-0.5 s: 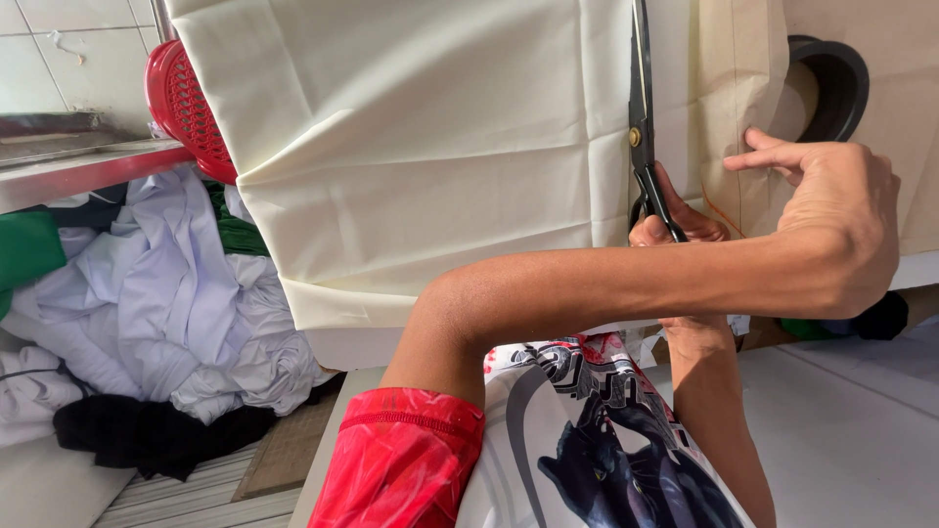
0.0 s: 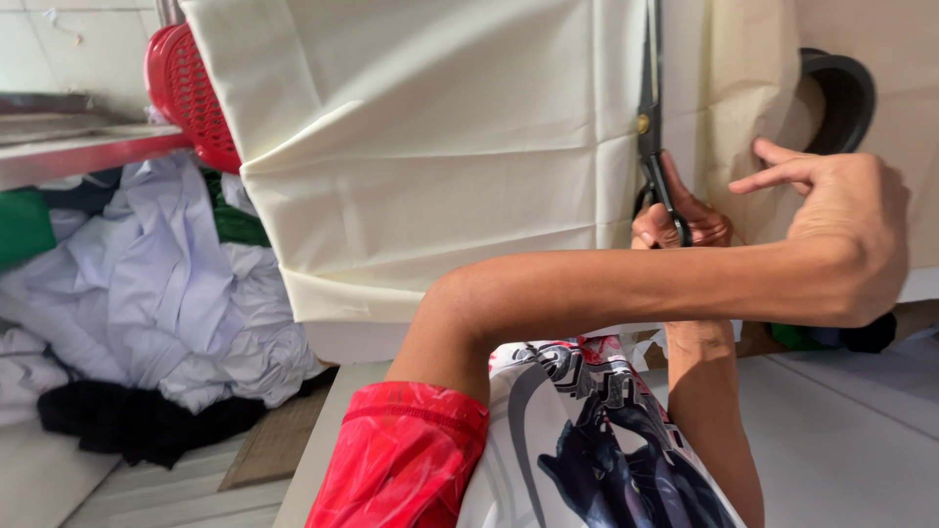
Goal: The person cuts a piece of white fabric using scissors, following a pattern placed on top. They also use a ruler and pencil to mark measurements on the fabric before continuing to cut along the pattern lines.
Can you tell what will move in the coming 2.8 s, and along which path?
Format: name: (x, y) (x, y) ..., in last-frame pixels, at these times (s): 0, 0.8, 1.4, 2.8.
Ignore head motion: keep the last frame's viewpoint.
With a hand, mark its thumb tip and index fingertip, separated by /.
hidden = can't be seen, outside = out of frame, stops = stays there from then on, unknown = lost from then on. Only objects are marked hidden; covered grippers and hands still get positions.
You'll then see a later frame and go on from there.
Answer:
black tailor scissors: (648, 128) (646, 109) (647, 108) (874, 335)
cream-white fabric piece: (433, 139) (433, 139) (207, 141) hidden
left hand: (815, 241)/(782, 211) (811, 242)/(781, 219) (918, 144)/outside (192, 236)/(212, 194)
right hand: (681, 260)/(687, 243) (642, 225)/(655, 188) (624, 211)/(646, 151) (810, 398)/(880, 362)

